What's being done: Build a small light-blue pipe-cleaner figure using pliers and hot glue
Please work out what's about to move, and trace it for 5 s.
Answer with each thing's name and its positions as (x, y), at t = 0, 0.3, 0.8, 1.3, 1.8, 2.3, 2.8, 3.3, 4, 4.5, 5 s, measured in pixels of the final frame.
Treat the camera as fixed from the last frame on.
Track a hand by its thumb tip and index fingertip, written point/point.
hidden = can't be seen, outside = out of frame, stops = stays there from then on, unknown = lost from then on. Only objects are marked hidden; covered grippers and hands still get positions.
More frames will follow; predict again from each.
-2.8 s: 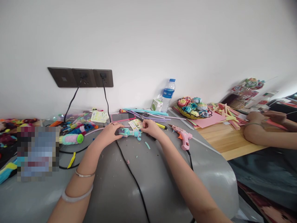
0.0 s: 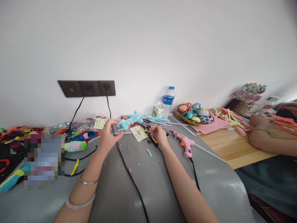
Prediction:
light-blue pipe-cleaner figure: (129, 122) (90, 107) (100, 109) (126, 122) (132, 132) (133, 141) (135, 139) (135, 138) (134, 137) (135, 139) (135, 139)
left hand: (121, 130)/(118, 125) (97, 119)/(87, 119) (106, 117)/(102, 117) (130, 133)/(125, 125) (132, 142)/(130, 136) (132, 139)/(130, 136) (138, 139)/(139, 142) (137, 137)/(136, 143) (136, 136)/(136, 142) (135, 134)/(137, 136) (136, 135)/(137, 139)
right hand: (157, 122)/(153, 130) (169, 121)/(160, 129) (171, 121)/(164, 128) (167, 121)/(161, 128) (149, 141)/(151, 145) (150, 147)/(149, 147) (144, 140)/(146, 141) (145, 138)/(146, 141) (145, 138)/(145, 143) (147, 134)/(145, 138) (142, 139)/(142, 142)

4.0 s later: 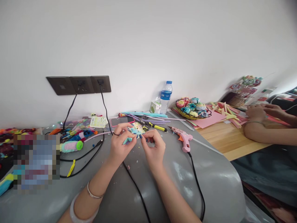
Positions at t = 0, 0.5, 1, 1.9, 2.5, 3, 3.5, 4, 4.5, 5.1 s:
left hand: (134, 134)/(134, 140) (132, 132)/(134, 134) (133, 133)/(135, 136) (128, 132)/(134, 129) (129, 131)/(133, 128) (129, 131)/(133, 128) (129, 131)/(133, 128) (130, 131)/(133, 128) (129, 130)/(131, 128) (126, 131)/(127, 133)
right hand: (143, 135)/(143, 141) (145, 131)/(143, 135) (140, 137)/(140, 139) (139, 132)/(137, 133) stops

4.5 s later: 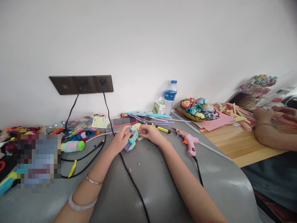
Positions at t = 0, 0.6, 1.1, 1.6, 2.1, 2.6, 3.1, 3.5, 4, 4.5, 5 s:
light-blue pipe-cleaner figure: (132, 140) (132, 140) (133, 140) (131, 128) (136, 126) (137, 126) (139, 130) (139, 131) (139, 130) stops
pink hot glue gun: (190, 141) (190, 141) (190, 141) (190, 141) (189, 140) (201, 134) (169, 136) (162, 136) (162, 136) (165, 136) (165, 135)
left hand: (131, 131)/(133, 129) (128, 132)/(129, 134) (130, 146)/(128, 145) (130, 134)/(128, 129) (139, 136)/(138, 135) (139, 136)/(138, 132) (140, 140)/(138, 135) stops
right hand: (141, 135)/(140, 135) (142, 135)/(141, 133) (142, 135)/(140, 134) (153, 148)/(150, 150) (189, 146)/(193, 156) (189, 144)/(192, 143) (167, 144)/(157, 145) (157, 145)/(154, 149) (157, 145)/(157, 152) (158, 146)/(162, 156) (159, 145)/(163, 155)

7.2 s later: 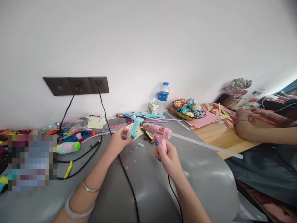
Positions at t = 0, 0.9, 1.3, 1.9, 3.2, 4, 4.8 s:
pink hot glue gun: (160, 133) (162, 131) (162, 132) (182, 130) (179, 135) stops
short light-blue pipe-cleaner piece: (141, 145) (141, 145) (141, 145) (141, 145) (139, 144) (149, 124) (140, 125)
right hand: (154, 142)/(156, 150) (159, 139)/(155, 145) (158, 139)/(156, 146) (181, 134)/(170, 140) (145, 144)/(142, 145) (152, 126)/(151, 127) (144, 126)/(142, 128)

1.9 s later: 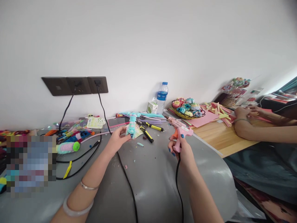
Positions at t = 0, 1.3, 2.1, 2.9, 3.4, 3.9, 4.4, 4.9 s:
light-blue pipe-cleaner figure: (132, 125) (130, 125) (134, 129) (136, 130) (135, 130) (131, 132) (128, 141) (128, 141)
short light-blue pipe-cleaner piece: (141, 144) (139, 144) (148, 123) (139, 125) hidden hidden hidden hidden
left hand: (134, 134)/(131, 131) (132, 134)/(129, 130) (134, 139)/(133, 135) (134, 140)/(134, 137) (135, 139)/(134, 136) (127, 137)/(125, 133) (124, 142)/(123, 139) (124, 142)/(124, 140)
right hand: (180, 133)/(169, 139) (144, 144)/(141, 145) (151, 126)/(150, 126) (143, 126)/(141, 128) (149, 123)/(149, 123) (152, 126)/(151, 126) (140, 139)/(138, 139) (138, 141)/(136, 140)

